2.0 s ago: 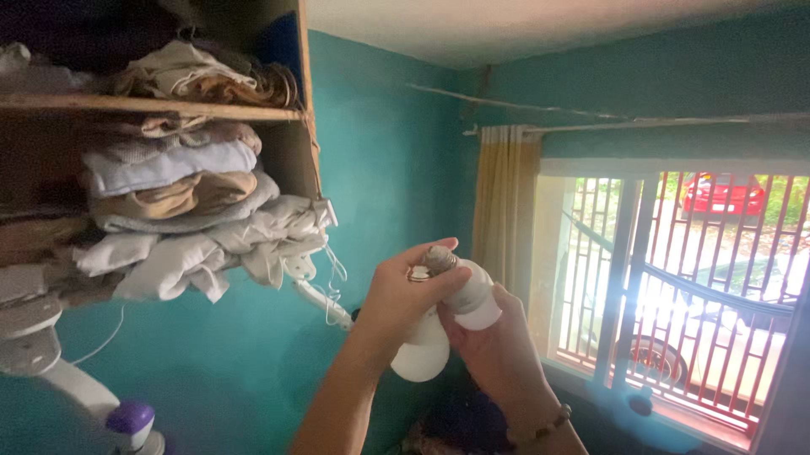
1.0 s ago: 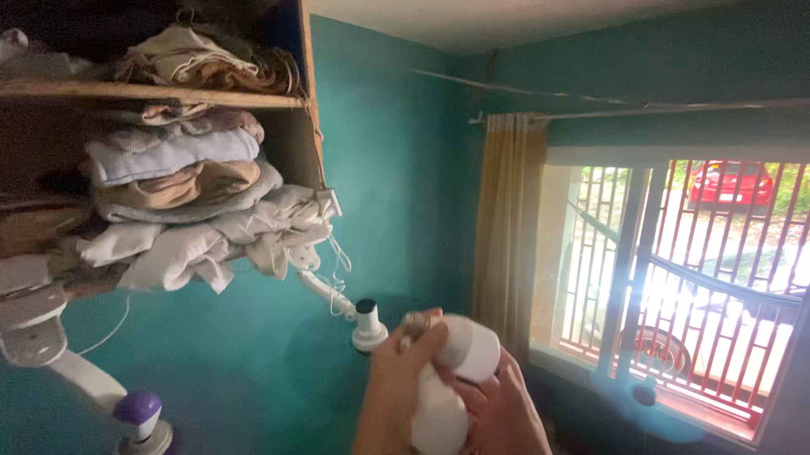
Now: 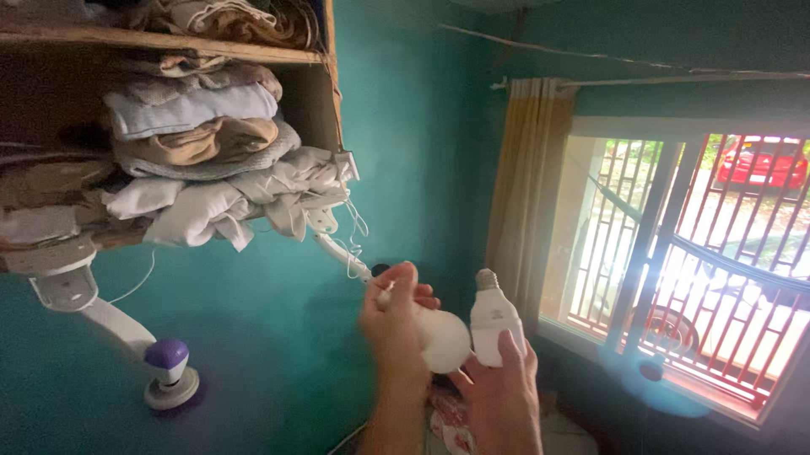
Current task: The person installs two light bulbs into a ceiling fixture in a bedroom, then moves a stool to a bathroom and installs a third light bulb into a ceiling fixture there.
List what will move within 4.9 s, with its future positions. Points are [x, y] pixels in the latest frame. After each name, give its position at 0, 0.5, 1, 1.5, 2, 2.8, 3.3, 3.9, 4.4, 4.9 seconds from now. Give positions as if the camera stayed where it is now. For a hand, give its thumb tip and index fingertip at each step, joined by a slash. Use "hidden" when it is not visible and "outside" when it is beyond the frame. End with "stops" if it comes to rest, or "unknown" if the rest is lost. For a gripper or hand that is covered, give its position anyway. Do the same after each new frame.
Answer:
round white light bulb: [434, 334] [475, 329] [449, 309] [433, 281] [431, 265] [404, 138] [373, 157] [380, 239] [374, 240] [406, 92]
cylindrical white LED bulb: [495, 324] [497, 290] [491, 269] [494, 236] [494, 225] [531, 68] [480, 145] [472, 238] [480, 250] [518, 80]
left hand: [408, 268]/[407, 271] [474, 286]/[444, 269] [473, 295]/[457, 286] [445, 252]/[417, 229] [450, 238]/[423, 217] [437, 102]/[400, 72] [401, 120]/[369, 79] [406, 213]/[383, 183] [400, 211]/[378, 179] [441, 62]/[411, 18]
right hand: [512, 338]/[507, 326] [517, 298]/[481, 292] [496, 288]/[470, 283] [507, 263]/[501, 239] [528, 239]/[494, 205] [568, 95]/[554, 63] [509, 159]/[465, 123] [507, 238]/[458, 225] [525, 232]/[454, 235] [537, 115]/[495, 70]

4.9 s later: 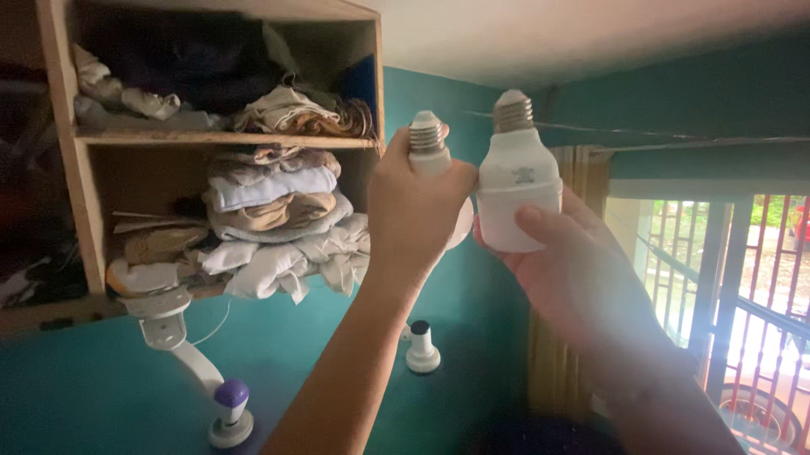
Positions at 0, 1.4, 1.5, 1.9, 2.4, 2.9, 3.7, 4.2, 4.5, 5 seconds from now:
round white light bulb: [439, 187] [458, 133] [461, 128] [468, 99] [445, 96] [461, 61] outside outside outside outside
cylindrical white LED bulb: [518, 181] [547, 139] [554, 133] [570, 94] [553, 100] [559, 44] outside outside outside outside
left hand: [464, 169]/[443, 139] [493, 111]/[469, 71] [494, 105]/[471, 65] [499, 74]/[477, 34] [475, 66]/[451, 28] [498, 34]/outside outside outside outside outside
right hand: [530, 206]/[503, 171] [540, 189]/[564, 120] [540, 180]/[568, 107] [550, 145]/[577, 78] [550, 141]/[559, 82] [587, 66]/[553, 41] outside outside outside outside

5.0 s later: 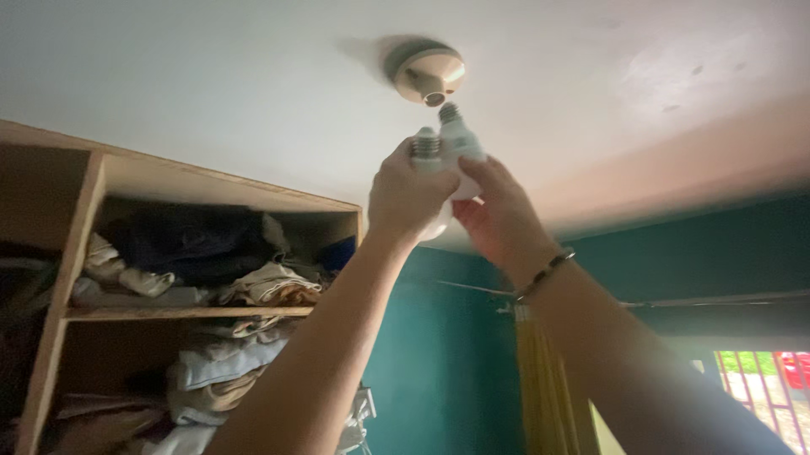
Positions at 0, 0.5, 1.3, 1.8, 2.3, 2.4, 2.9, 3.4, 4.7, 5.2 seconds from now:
round white light bulb: [429, 190] [440, 153] [423, 142] [415, 138] [411, 148] [410, 151] [412, 163] [411, 164] [414, 172] [414, 171]
cylindrical white LED bulb: [461, 154] [475, 115] [463, 129] [447, 139] [445, 128] [446, 128] [444, 126] stops
left hand: [452, 175]/[440, 155] [469, 142]/[449, 108] [445, 135]/[433, 105] [438, 127]/[421, 103] [429, 145]/[419, 121] [427, 143]/[422, 127] [434, 164]/[422, 140] [438, 169]/[423, 143] [434, 165]/[422, 149] [436, 162]/[422, 149]
right hand: [470, 156]/[455, 151] [482, 121]/[463, 121] [473, 123]/[460, 132] [453, 132]/[449, 142] [438, 119]/[443, 129] [435, 120]/[445, 128] [451, 115]/[446, 128] [447, 116]/[443, 123] [463, 119]/[466, 115] [459, 112]/[454, 117]

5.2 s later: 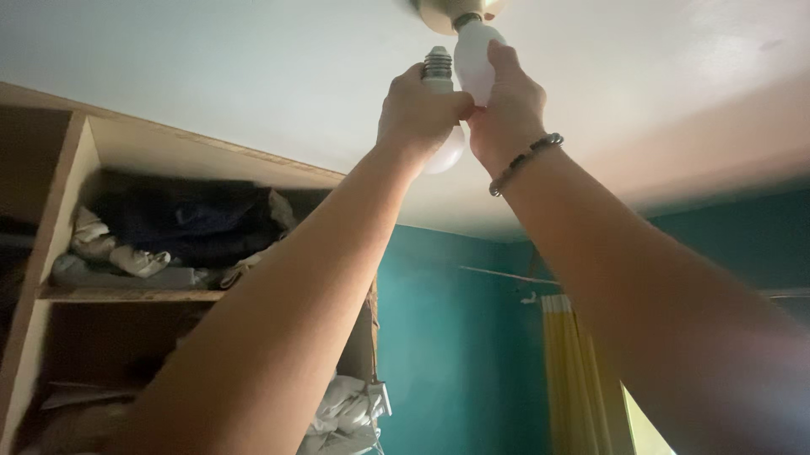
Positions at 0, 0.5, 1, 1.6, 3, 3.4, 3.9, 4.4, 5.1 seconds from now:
round white light bulb: [439, 124] [433, 122] [393, 134] [390, 138] [436, 159] [439, 171] [390, 237] [339, 206] [342, 247]
cylindrical white LED bulb: [477, 61] [480, 58] [481, 52] [481, 56] [482, 53] stops
left hand: [469, 108]/[450, 95] [457, 108]/[440, 92] [415, 120]/[396, 108] [412, 126]/[389, 111] [468, 144]/[441, 124] [470, 159]/[438, 133] [416, 215]/[372, 171] [363, 173]/[336, 143] [366, 218]/[349, 211]
right hand: [500, 44]/[490, 57] [456, 69]/[496, 60] [450, 80]/[501, 39] [478, 57]/[508, 35] [469, 60]/[498, 19] [474, 64]/[495, 17] [475, 68]/[515, 20] [475, 76]/[522, 34] [476, 86]/[506, 23]

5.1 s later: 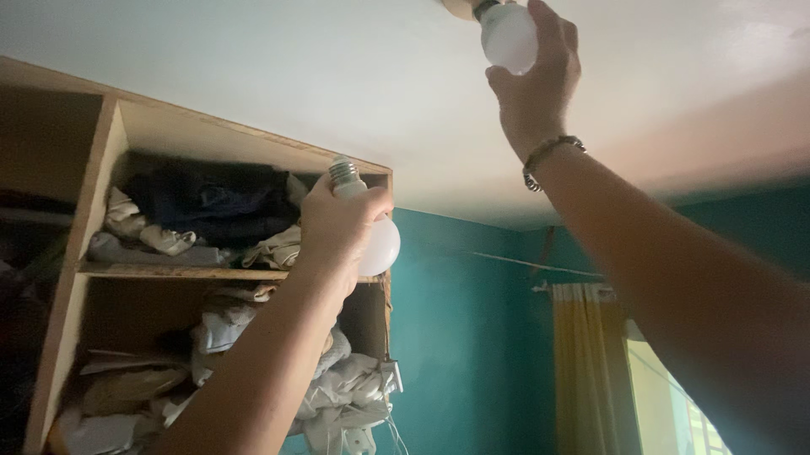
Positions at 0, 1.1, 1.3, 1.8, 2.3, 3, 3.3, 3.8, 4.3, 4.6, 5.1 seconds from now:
round white light bulb: [363, 227] [422, 189] [422, 184] [447, 119] [434, 48] [446, 28] [440, 37] [439, 55] [445, 68] [450, 73] [443, 73]
cylindrical white LED bulb: [509, 35] [505, 47] [499, 47] [504, 43] [514, 42] [510, 45] [491, 50] stops
left hand: [387, 200]/[371, 192] [436, 182]/[418, 159] [438, 177]/[423, 154] [474, 108]/[448, 88] [459, 14]/[432, 12] outside/[451, 8] [473, 5]/[446, 8] [474, 28]/[449, 30] [487, 30]/[459, 41] [491, 26]/[462, 50] [483, 28]/[462, 46]
right hand: [496, 70]/[530, 6] [487, 66]/[524, 12] [483, 76]/[519, 21] [493, 74]/[510, 7] [492, 65]/[502, 18] [482, 74]/[537, 36] [461, 78]/[518, 48] [467, 75]/[510, 27] [480, 96]/[489, 31] [477, 94]/[488, 33] [489, 58]/[518, 51]

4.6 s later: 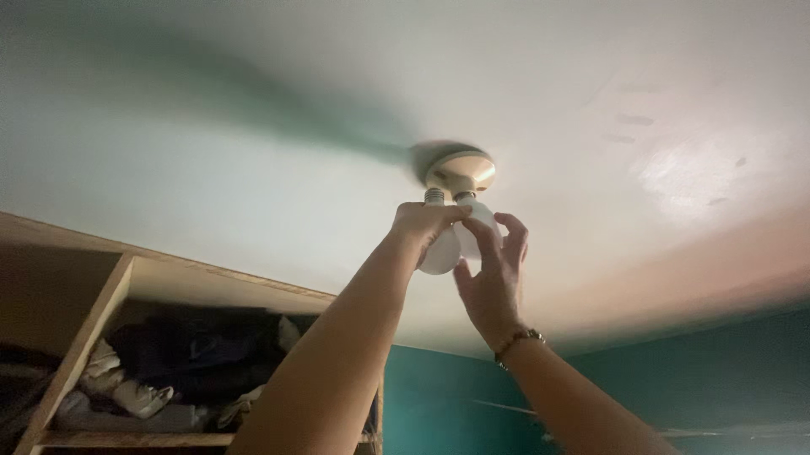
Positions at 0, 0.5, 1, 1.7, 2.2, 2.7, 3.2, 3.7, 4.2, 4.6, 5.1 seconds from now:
round white light bulb: [437, 241] [431, 241] [429, 244] [427, 242] [430, 247] [435, 245] [430, 247] [426, 252] stops
left hand: [468, 209]/[446, 223] [461, 211]/[445, 220] [456, 215]/[444, 223] [455, 216]/[445, 222] [461, 215]/[448, 229] [464, 217]/[449, 227] [456, 219]/[444, 229] [450, 221]/[442, 230] [442, 222]/[437, 231] [445, 220]/[439, 226] [450, 224]/[440, 234]
right hand: [461, 260]/[465, 219] [468, 234]/[492, 225] [455, 240]/[488, 219] [458, 256]/[476, 206] [461, 263]/[470, 211] [459, 254]/[487, 204] [462, 231]/[489, 214] [442, 238]/[483, 217] [447, 244]/[481, 211] [462, 253]/[468, 208] [459, 266]/[463, 212]

